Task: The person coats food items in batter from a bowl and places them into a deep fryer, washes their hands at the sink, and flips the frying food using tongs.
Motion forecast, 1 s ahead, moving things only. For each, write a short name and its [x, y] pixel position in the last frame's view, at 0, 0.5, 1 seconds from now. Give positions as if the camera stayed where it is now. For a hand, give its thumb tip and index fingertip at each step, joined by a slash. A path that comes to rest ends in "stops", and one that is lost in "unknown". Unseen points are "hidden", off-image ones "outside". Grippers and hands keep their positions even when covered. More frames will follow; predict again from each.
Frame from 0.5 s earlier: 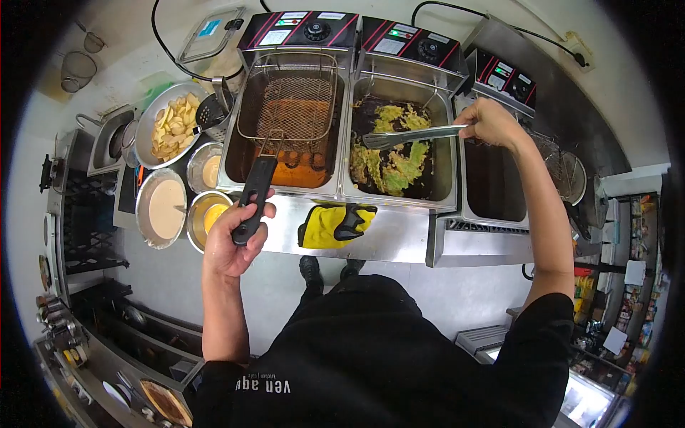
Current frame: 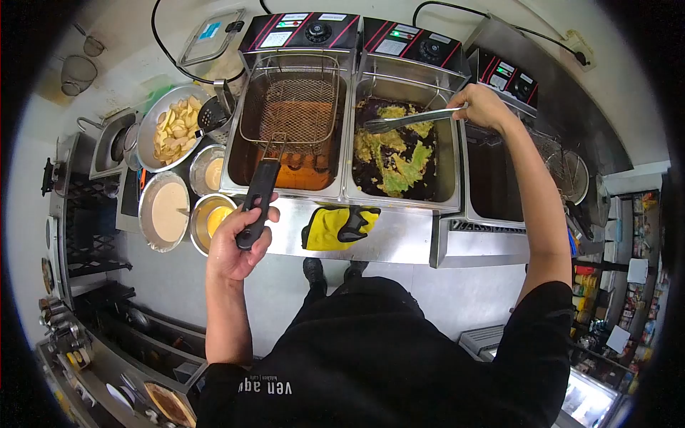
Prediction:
metal tongs: [415, 119] [423, 140] [437, 175]
right hand: [457, 117]/[451, 107] [473, 152]/[469, 146] [459, 191]/[458, 186]

